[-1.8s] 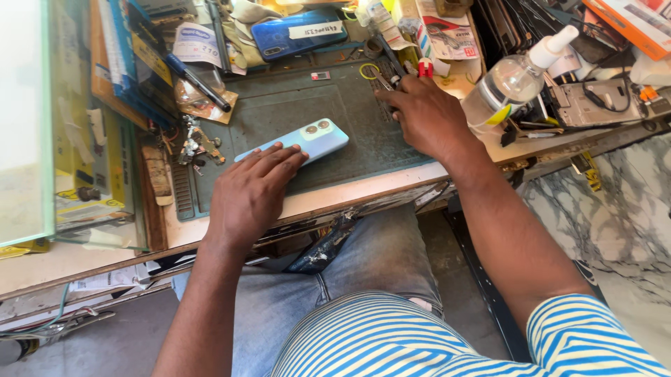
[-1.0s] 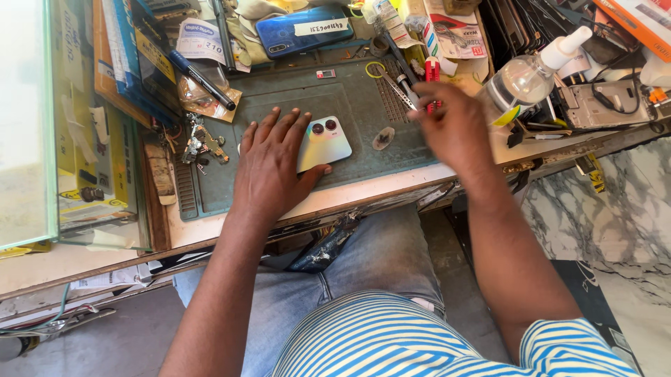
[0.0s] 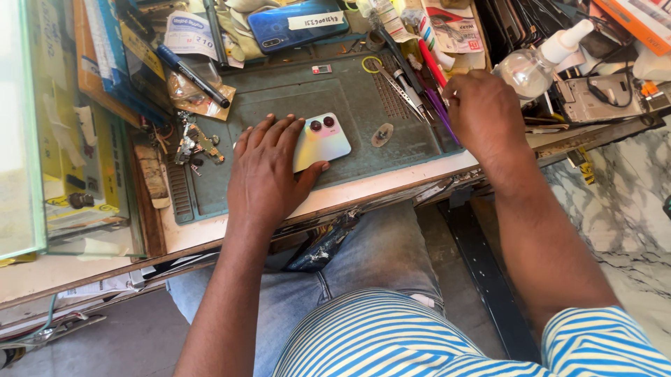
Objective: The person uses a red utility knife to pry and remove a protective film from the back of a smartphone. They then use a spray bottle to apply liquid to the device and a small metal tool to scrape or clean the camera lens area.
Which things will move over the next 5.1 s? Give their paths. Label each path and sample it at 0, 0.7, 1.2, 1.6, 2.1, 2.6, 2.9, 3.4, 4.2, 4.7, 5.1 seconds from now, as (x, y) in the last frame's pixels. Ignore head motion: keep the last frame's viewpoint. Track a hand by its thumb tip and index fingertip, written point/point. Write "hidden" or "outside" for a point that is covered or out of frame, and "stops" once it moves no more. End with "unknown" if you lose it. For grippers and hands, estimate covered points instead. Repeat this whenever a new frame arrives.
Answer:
iridescent light blue smartphone: (295, 146) (295, 146) (295, 146) (295, 146) (295, 146) (295, 146) (295, 146) (302, 154) (303, 173) stops
red utility knife: (433, 66) (424, 44) (422, 50) (430, 68) stops
thin metal scalpel tool: hidden hidden hidden hidden hidden hidden (462, 117) (423, 169) (421, 210) (425, 202) (422, 173)
left hand: (325, 164)/(296, 119) (326, 158)/(300, 117) (329, 157)/(305, 116) (330, 157)/(305, 116) (330, 160)/(306, 120) (328, 158)/(304, 117) (331, 162)/(308, 114) (329, 175)/(324, 125) (326, 198)/(317, 151) stops
right hand: (457, 103)/(452, 96) (431, 64)/(439, 66) (441, 90)/(448, 44) (427, 81)/(423, 69) (468, 108)/(471, 110) (448, 93)/(454, 85) (462, 118)/(470, 117) (378, 165)/(375, 154) (377, 207)/(378, 199) (377, 203)/(381, 195) (377, 196)/(377, 185)

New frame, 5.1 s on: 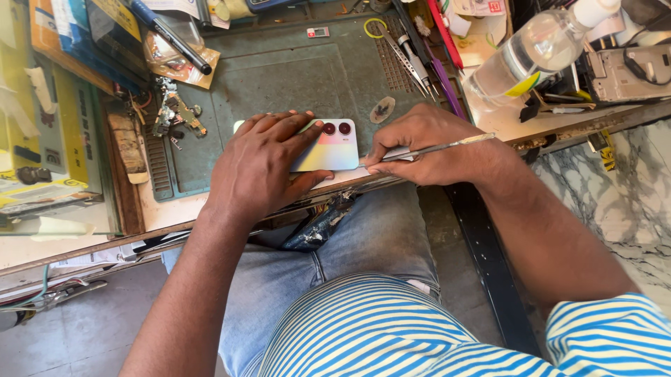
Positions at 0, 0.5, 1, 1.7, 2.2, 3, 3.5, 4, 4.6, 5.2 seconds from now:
thin metal scalpel tool: (430, 150) (426, 148) (431, 195) (432, 193) (433, 182) (419, 204) (401, 207) (398, 208) (408, 199) (403, 197)
left hand: (326, 173)/(317, 123) (325, 176)/(320, 126) (326, 177)/(320, 128) (328, 177)/(320, 127) (327, 176)/(320, 125) (328, 175)/(321, 124) (329, 174)/(319, 122) (343, 182)/(320, 125) (343, 172)/(321, 126) (344, 171)/(321, 126)
right hand: (379, 173)/(380, 162) (382, 173)/(385, 163) (379, 187)/(380, 179) (377, 187)/(380, 177) (379, 181)/(386, 175) (377, 192)/(383, 182) (366, 190)/(377, 185) (365, 188)/(373, 185) (368, 182)/(374, 175) (366, 173)/(370, 165)

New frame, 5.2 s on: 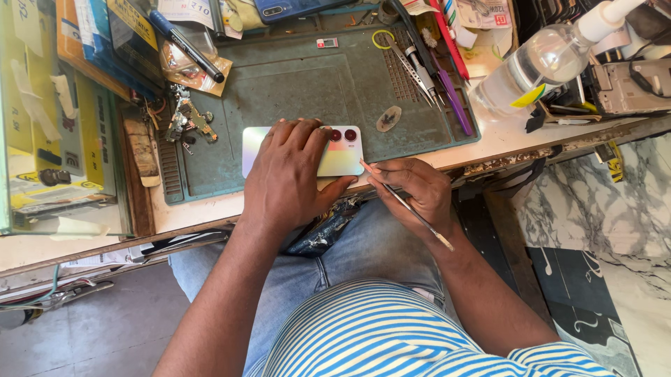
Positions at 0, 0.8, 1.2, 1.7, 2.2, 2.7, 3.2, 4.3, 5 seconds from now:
iridescent light blue smartphone: (303, 152) (303, 147) (303, 147) (292, 139) (278, 135) (282, 136) (290, 143) (292, 146) (293, 149)
thin metal scalpel tool: (407, 205) (397, 206) (387, 210) (389, 177) (371, 100) (370, 60) (361, 51) (365, 56) (369, 66)
small translucent plastic pick: (389, 118) (389, 118) (389, 118) (385, 115) (367, 96) (347, 76) (342, 84) (336, 99) (335, 113)
left hand: (349, 178)/(327, 134) (347, 173)/(327, 128) (348, 171)/(327, 127) (344, 162)/(312, 103) (319, 111)/(274, 87) (330, 104)/(268, 90) (332, 118)/(276, 97) (332, 126)/(277, 95) (332, 130)/(284, 99)
right hand: (370, 181)/(375, 173) (366, 184)/(373, 171) (368, 193)/(371, 169) (389, 122)/(383, 95) (435, 120)/(433, 115) (347, 71)/(345, 75) (342, 81)/(336, 83) (335, 94)/(336, 108) (333, 107)/(332, 117)

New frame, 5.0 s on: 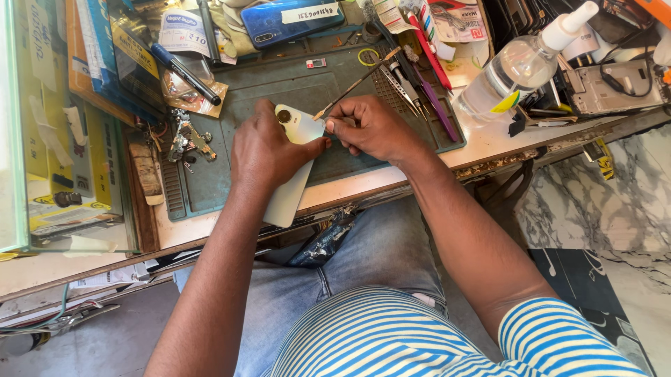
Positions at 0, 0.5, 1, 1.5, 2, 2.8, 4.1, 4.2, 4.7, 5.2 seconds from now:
iridescent light blue smartphone: (289, 164) (287, 162) (287, 160) (288, 159) (289, 153) (289, 153) (296, 145) (299, 146) (303, 131) (309, 128)
thin metal scalpel tool: (358, 83) (362, 96) (362, 96) (366, 103) (368, 107) (366, 107) (385, 89) stops
clear spray bottle with white nozzle: (513, 75) (513, 75) (513, 75) (513, 75) (513, 75) (513, 75) (519, 70) (524, 74) (440, 162) (382, 174)
left hand: (326, 144)/(279, 118) (330, 141)/(274, 114) (315, 114)/(273, 111) (316, 111)/(274, 110) (323, 117)/(269, 99) (325, 121)/(272, 100) (293, 108)/(283, 85) (297, 111)/(285, 88) (289, 100)/(270, 57) (296, 96)/(263, 23)
right hand: (325, 123)/(325, 132) (321, 130)/(318, 136) (320, 131)/(322, 141) (316, 137)/(318, 147) (315, 128)/(317, 136) (361, 114)/(352, 101) (493, 65)/(623, 1) (510, 78)/outside (488, 129)/(490, 24) (360, 150)/(372, 72)

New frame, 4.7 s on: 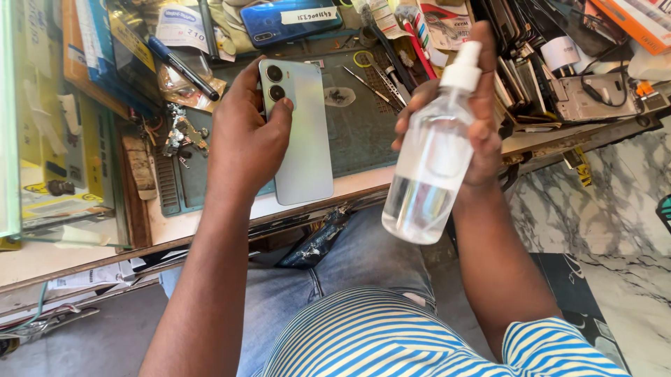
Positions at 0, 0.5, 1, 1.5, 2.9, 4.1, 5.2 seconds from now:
iridescent light blue smartphone: (298, 131) (305, 126) (314, 132) (287, 140) (299, 153) (303, 154) (298, 149)
small translucent plastic pick: (339, 96) (339, 96) (339, 96) (339, 96) (337, 126) (329, 129) (326, 130)
clear spray bottle with white nozzle: (432, 162) (376, 173) (372, 181) (470, 105) (498, 81) stops
left hand: (284, 99)/(266, 57) (293, 94)/(263, 21) (303, 102)/(277, 35) (274, 108)/(252, 68) (290, 125)/(257, 68) (302, 124)/(281, 80) (291, 112)/(272, 72)
right hand: (478, 131)/(479, 34) (355, 149)/(367, 74) (350, 154)/(356, 84) (455, 73)/(537, 4) (312, 127)/(332, 93) (331, 125)/(335, 139) (333, 124)/(329, 137)

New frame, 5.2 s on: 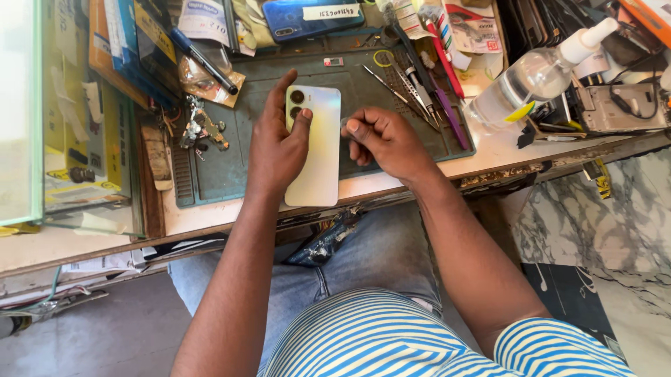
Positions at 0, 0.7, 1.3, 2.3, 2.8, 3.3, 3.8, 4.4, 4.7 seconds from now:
iridescent light blue smartphone: (312, 146) (308, 147) (308, 146) (309, 139) (311, 142) (306, 134) (303, 133) (294, 123) (290, 120)
small translucent plastic pick: (345, 128) (341, 126) hidden hidden hidden hidden hidden (351, 168) (347, 172)
left hand: (308, 108)/(292, 66) (301, 110)/(290, 77) (302, 106)/(288, 78) (303, 93)/(289, 65) (305, 97)/(291, 69) (293, 89)/(277, 66) (289, 86)/(273, 62) (323, 104)/(246, 59) (322, 118)/(242, 62)
right hand: (349, 122)/(345, 135) (338, 123)/(336, 133) (333, 144)/(340, 158) (340, 154)/(344, 163) (339, 167)/(343, 167) (340, 174)/(346, 178) (339, 175)/(348, 179) (328, 170)/(344, 167) (325, 174)/(343, 172)

